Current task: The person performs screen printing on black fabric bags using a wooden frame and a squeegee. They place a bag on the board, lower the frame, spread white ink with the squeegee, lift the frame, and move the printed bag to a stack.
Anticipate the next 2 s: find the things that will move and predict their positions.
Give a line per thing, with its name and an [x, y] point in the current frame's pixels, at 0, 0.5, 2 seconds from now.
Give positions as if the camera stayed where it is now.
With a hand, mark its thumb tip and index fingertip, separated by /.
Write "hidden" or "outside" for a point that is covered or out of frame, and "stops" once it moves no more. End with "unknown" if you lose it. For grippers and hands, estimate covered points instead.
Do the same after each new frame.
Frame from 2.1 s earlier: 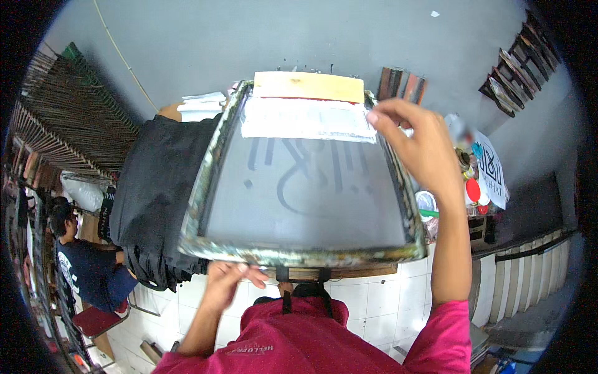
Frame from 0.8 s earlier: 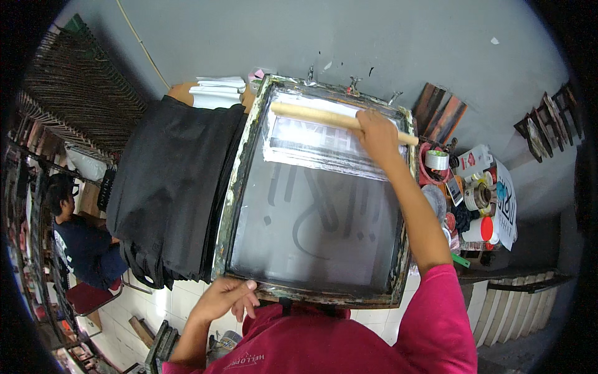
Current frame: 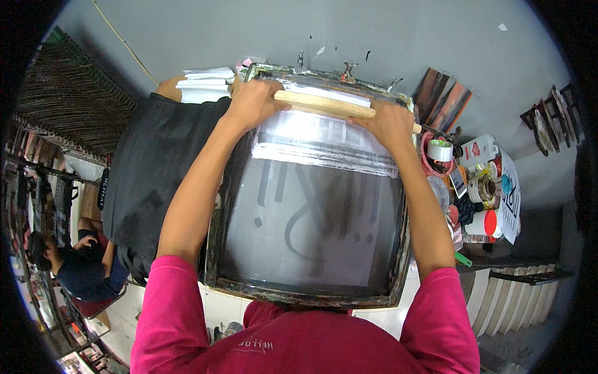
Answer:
paint-stained screen printing frame: [314, 187] [314, 187] [258, 240]
wooden squeegee: [338, 108] [329, 159] [323, 163]
left hand: [285, 106]/[279, 95] [273, 160]/[271, 148] unknown
right hand: [350, 124]/[375, 116] [361, 169]/[368, 159] [526, 290]/[556, 194]

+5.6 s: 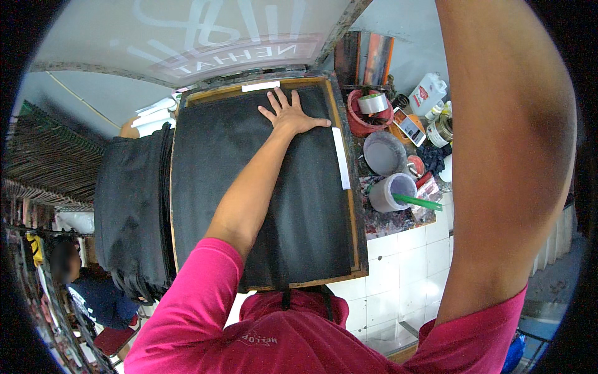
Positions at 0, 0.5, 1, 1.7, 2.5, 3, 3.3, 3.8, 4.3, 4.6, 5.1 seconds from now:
paint-stained screen printing frame: hidden hidden [220, 28] [250, 177] [245, 174] stops
wooden squeegee: hidden hidden hidden [242, 78] [257, 149] [250, 79] [245, 85] [255, 120] [256, 141] [253, 95] [242, 82]

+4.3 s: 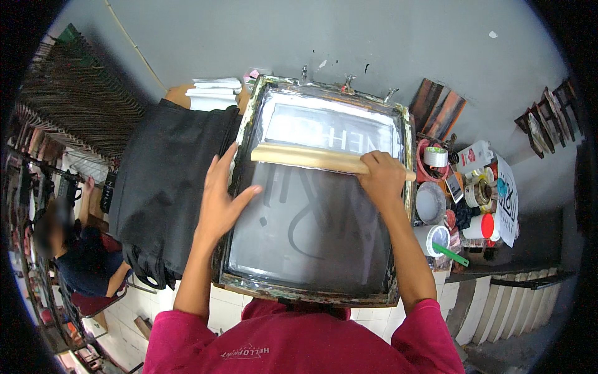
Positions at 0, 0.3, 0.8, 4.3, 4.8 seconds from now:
wooden squeegee: [332, 161] [337, 113] [331, 96] hidden hidden
left hand: [258, 189]/[238, 151] [239, 288]/[204, 236] [246, 294]/[194, 248] [393, 167]/[368, 121] [396, 161]/[369, 117]
right hand: [359, 169]/[365, 160] [355, 127]/[365, 113] [360, 98]/[374, 75] unknown

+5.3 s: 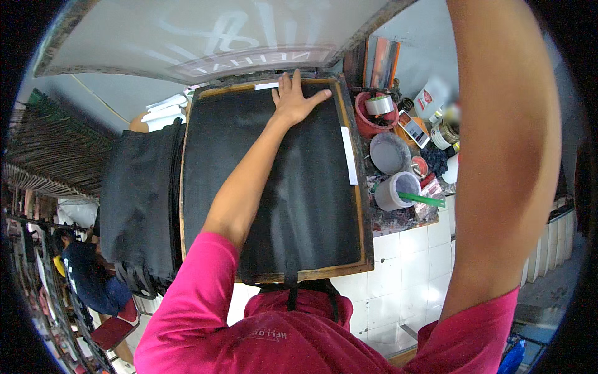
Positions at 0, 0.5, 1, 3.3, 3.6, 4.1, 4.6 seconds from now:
paint-stained screen printing frame: hidden [241, 162] [269, 171] [264, 169] [264, 169] [264, 169] [240, 163]
wooden squeegee: hidden [194, 101] [264, 76] [269, 136] [267, 121] [263, 76] [197, 77]
left hand: [331, 97]/[298, 73] [181, 259]/[198, 243] [225, 270]/[241, 277] [220, 150]/[217, 137] [187, 193]/[167, 170] [214, 275]/[173, 236] [178, 281]/[107, 245]

